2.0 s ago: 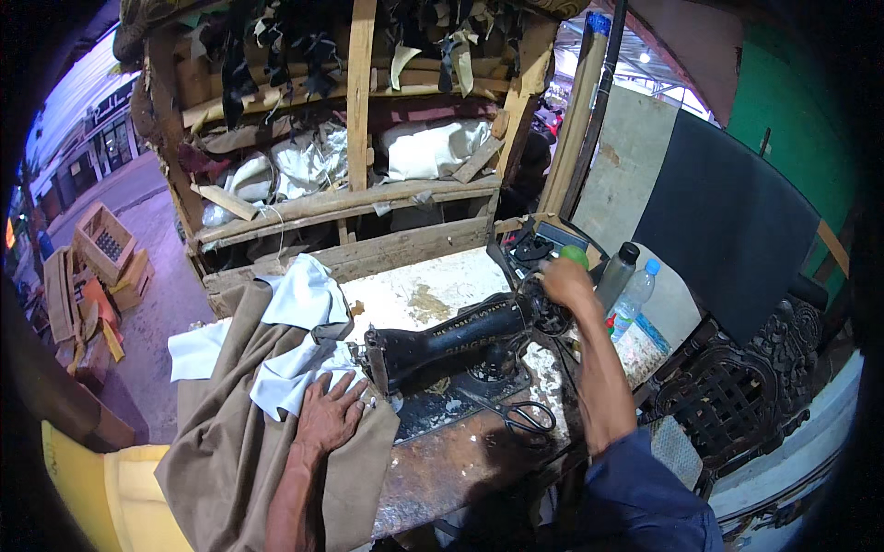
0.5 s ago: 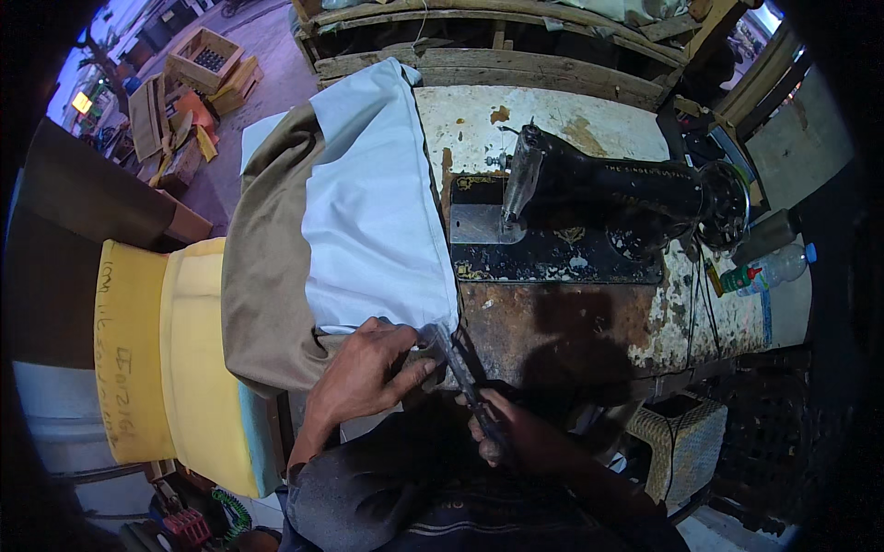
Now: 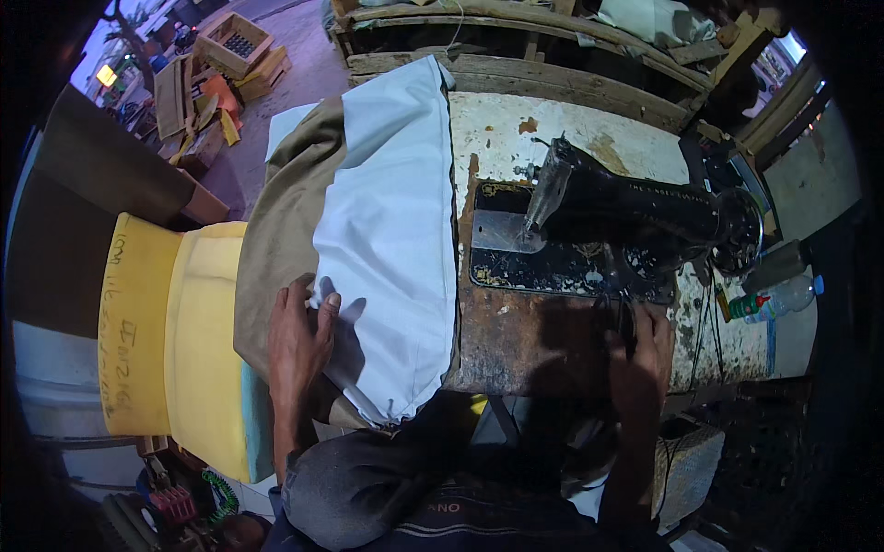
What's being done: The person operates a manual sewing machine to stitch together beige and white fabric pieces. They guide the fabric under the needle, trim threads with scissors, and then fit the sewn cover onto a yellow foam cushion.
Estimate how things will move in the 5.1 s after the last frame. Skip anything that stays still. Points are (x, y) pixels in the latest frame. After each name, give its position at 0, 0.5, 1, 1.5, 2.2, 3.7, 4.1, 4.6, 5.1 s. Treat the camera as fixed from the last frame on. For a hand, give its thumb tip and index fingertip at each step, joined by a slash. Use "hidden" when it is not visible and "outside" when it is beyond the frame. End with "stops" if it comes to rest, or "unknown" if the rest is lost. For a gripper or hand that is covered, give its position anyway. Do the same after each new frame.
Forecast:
beige and white fabric cover: (352, 248) (385, 246) (406, 275) (389, 295) (375, 293) (306, 324) (298, 338) (267, 354) (242, 403)
left hand: (327, 295)/(308, 281) (452, 305)/(465, 272) (443, 316)/(445, 278) (437, 305)/(440, 279) (425, 301)/(428, 288) (319, 505)/(305, 485) (320, 481)/(311, 476) (336, 459)/(305, 448) (311, 498)/(265, 486)
right hand: (615, 336)/(633, 300) (488, 373)/(485, 357) (515, 434)/(514, 419) (482, 468)/(480, 440) (478, 421)/(483, 382) (409, 325)/(397, 275) (398, 370)/(372, 359) (345, 440)/(325, 432) (317, 475)/(296, 467)

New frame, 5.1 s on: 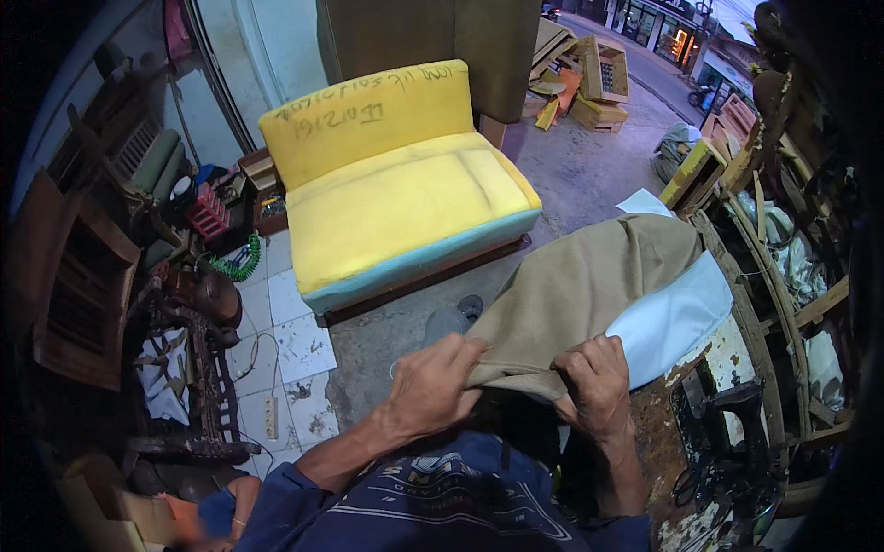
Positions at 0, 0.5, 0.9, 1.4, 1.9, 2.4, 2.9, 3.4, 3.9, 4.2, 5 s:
beige and white fabric cover: (594, 304) (494, 307) (470, 335) (401, 320) (305, 77) (336, 146) (388, 224) (344, 234) (337, 247) stops
left hand: (479, 392)/(482, 347) (190, 326)/(164, 284) (84, 298)/(80, 274) (150, 247)/(152, 246) (156, 100)/(156, 101) (242, 231)/(242, 227) (311, 327)/(313, 333) (306, 296)/(299, 290) (271, 287)/(265, 283) (304, 301)/(294, 302) (303, 307)/(308, 308)
right hand: (550, 389)/(563, 370) (556, 375)/(555, 347) (563, 436)/(562, 411) (598, 360)/(590, 333) (573, 5)/outside (565, 117)/(557, 109) (491, 219)/(485, 216) (330, 204)/(327, 189) (327, 177)/(331, 171) (318, 203)/(319, 192) (305, 185)/(305, 180)

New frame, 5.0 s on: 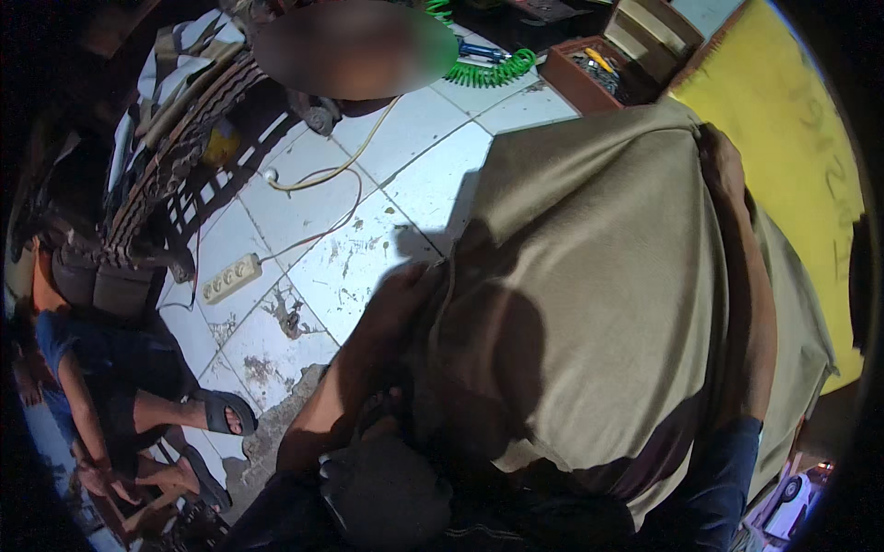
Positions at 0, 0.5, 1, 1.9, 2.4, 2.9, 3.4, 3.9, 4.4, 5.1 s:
beige and white fabric cover: (608, 304) (619, 305) (624, 337) (713, 462) (719, 495) (703, 489) (699, 463) (703, 458) (709, 466) (697, 443)
left hand: (439, 274)/(446, 272) (453, 266)/(463, 284) (387, 261)/(394, 262) (770, 481)/(777, 477) (731, 519)/(734, 514) (705, 533)/(709, 522) (692, 523)/(698, 516) (702, 543)/(710, 528) (687, 549)/(690, 533) (720, 519)/(725, 500)
right hand: (699, 131)/(701, 125) (732, 149)/(744, 160) (777, 367)/(792, 354) (715, 516)/(713, 522) (719, 538)/(717, 537) (687, 550)/outside (670, 530)/(662, 525) (660, 515)/(649, 513) (662, 530)/(664, 515) (675, 495)/(676, 487)

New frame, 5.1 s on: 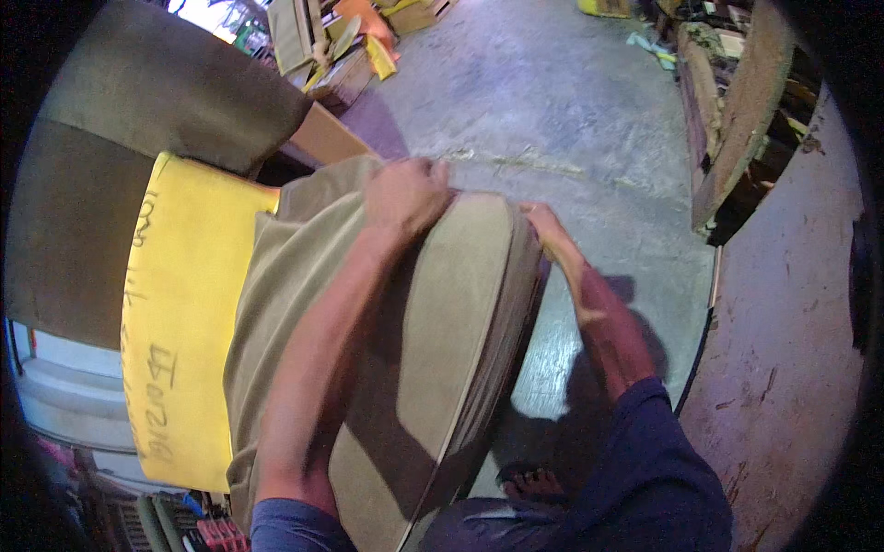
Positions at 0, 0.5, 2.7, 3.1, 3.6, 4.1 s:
beige and white fabric cover: (387, 352) (403, 339) (340, 494) (314, 479) (359, 478) (332, 536)
left hand: (444, 163)/(426, 172) (364, 149)/(347, 166) (264, 496)/(265, 487) (232, 474)/(232, 472) (311, 527)/(317, 526) (397, 547)/(411, 535)
right hand: (504, 212)/(497, 217) (502, 225)/(504, 237) (240, 462)/(246, 456) (224, 456)/(217, 455) (224, 457)/(215, 450) outside

